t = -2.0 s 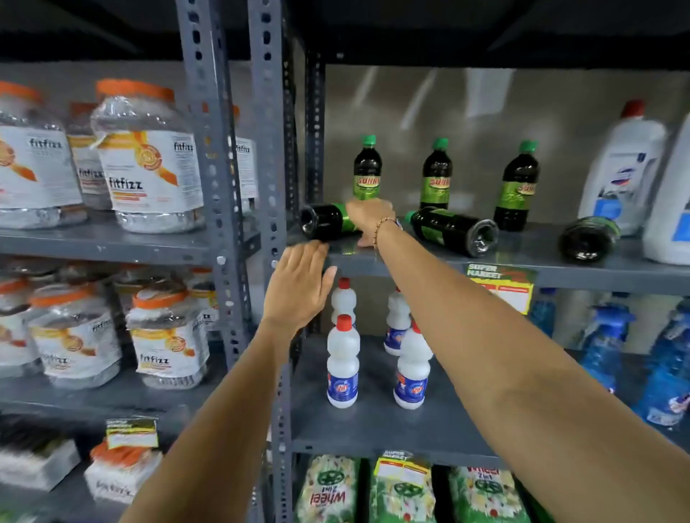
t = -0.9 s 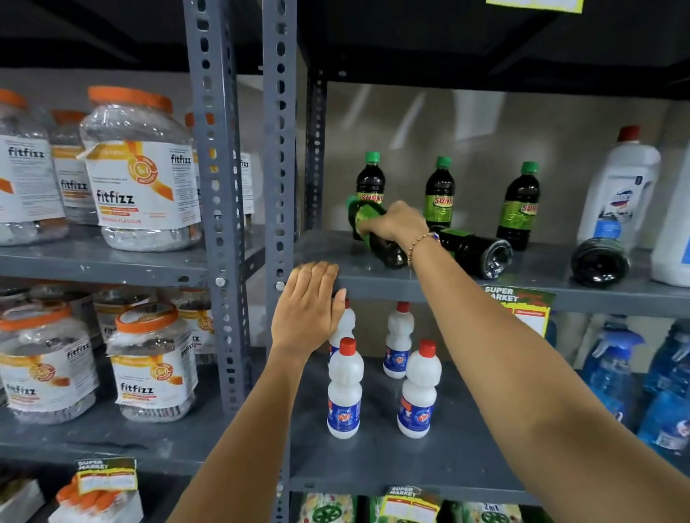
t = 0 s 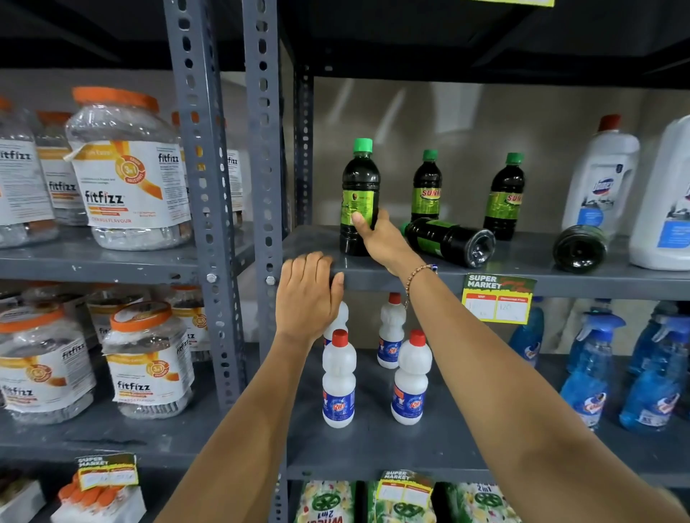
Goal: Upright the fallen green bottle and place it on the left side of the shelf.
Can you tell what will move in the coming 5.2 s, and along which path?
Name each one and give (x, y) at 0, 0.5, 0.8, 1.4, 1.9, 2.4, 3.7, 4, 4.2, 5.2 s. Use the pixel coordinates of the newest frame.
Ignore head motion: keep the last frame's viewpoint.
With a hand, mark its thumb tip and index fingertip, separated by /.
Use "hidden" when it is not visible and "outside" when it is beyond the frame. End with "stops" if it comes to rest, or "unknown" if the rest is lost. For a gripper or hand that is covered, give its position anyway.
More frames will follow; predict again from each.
left hand: (337, 269)/(323, 262) (335, 269)/(322, 264) (333, 271)/(322, 263) (334, 271)/(322, 262) (334, 270)/(321, 262) (335, 271)/(321, 263) (334, 270)/(321, 262) (333, 271)/(321, 262) (336, 272)/(323, 264) (355, 243)/(347, 234)
right hand: (352, 211)/(367, 211) (348, 236)/(367, 216) (345, 241)/(371, 218) (348, 241)/(376, 214) (343, 243)/(381, 213) (342, 243)/(380, 215) (337, 244)/(368, 225) (341, 246)/(369, 227) (340, 246)/(368, 229) (360, 249)/(368, 235)

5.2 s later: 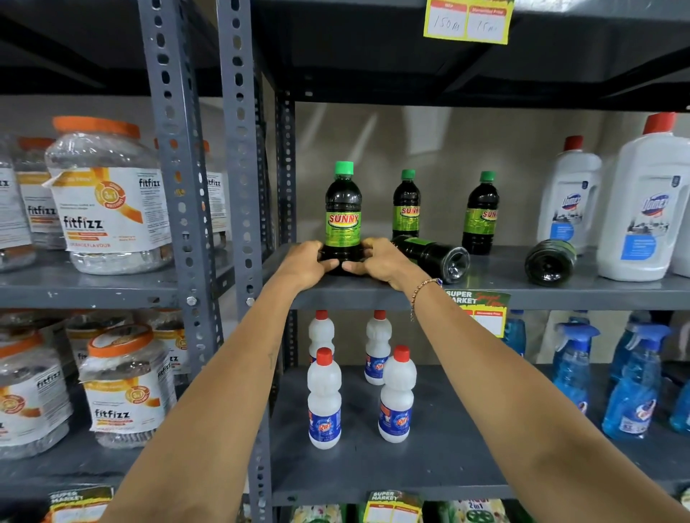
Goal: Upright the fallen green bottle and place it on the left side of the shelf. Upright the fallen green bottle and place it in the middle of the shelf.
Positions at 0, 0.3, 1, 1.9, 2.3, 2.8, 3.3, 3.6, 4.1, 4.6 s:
dark Sunny bottle with green cap: (432, 258) (432, 258) (432, 258) (424, 255) (429, 236) (420, 222) (418, 224) (417, 225) (421, 226) (429, 226)
left hand: (336, 262)/(329, 253) (338, 267)/(330, 253) (339, 274)/(327, 258) (409, 292)/(398, 285) stops
right hand: (341, 269)/(349, 254) (342, 272)/(349, 256) (345, 279)/(348, 264) (418, 258)/(441, 252) (428, 240)/(451, 244) (422, 243)/(437, 238) (422, 258)/(446, 230) (418, 267)/(438, 236) (415, 266)/(441, 239) (414, 267)/(442, 242)

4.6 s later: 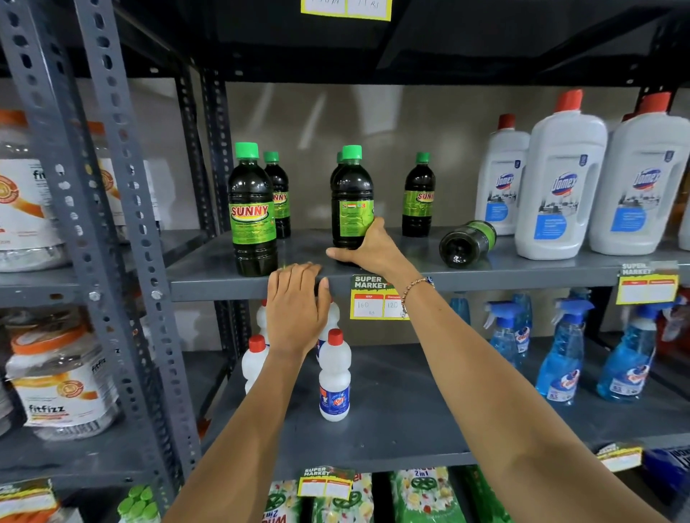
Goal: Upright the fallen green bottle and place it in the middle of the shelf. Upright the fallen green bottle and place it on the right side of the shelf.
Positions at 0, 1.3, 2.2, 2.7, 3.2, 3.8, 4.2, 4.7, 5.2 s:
dark Sunny bottle with green cap: (467, 244) (467, 244) (467, 244) (467, 244) (467, 244) (481, 250) (486, 250) (457, 212) (446, 209)
left hand: (319, 278)/(313, 271) (323, 279)/(315, 273) (347, 242)/(337, 232) (353, 250)/(338, 234) (347, 236)/(323, 225) (426, 278)/(413, 268) (428, 272)/(410, 281) (429, 265)/(413, 276) (423, 272)/(411, 270)
right hand: (330, 254)/(364, 227) (337, 260)/(369, 222) (358, 248)/(359, 233) (366, 255)/(366, 237) (372, 241)/(376, 228) (480, 220)/(489, 227) (486, 241)/(501, 220) (461, 218)/(468, 215) (451, 232)/(456, 223)

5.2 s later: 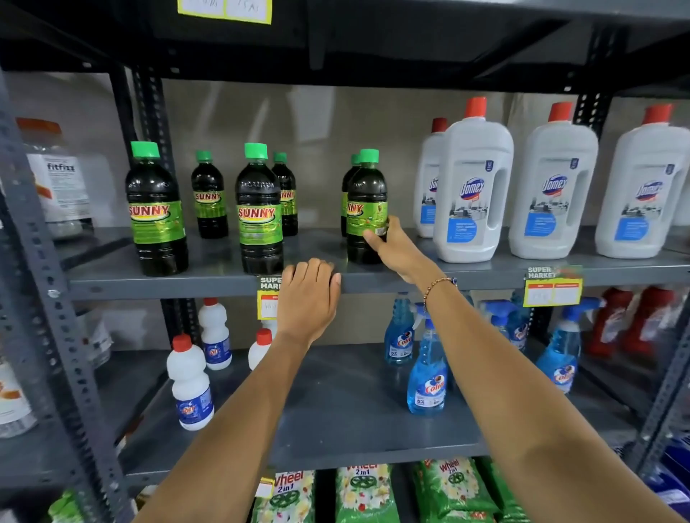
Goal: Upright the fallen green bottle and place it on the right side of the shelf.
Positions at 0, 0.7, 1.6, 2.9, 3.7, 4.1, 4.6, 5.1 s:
left hand: (331, 273)/(324, 271) (331, 272)/(325, 273) (332, 274)/(325, 272) (332, 275)/(327, 270) (355, 250)/(343, 236) (362, 255)/(348, 239) stops
right hand: (365, 234)/(376, 225) (350, 251)/(376, 225) (346, 250)/(374, 226) (343, 256)/(375, 223) (362, 256)/(365, 237) (367, 257)/(366, 239) stops

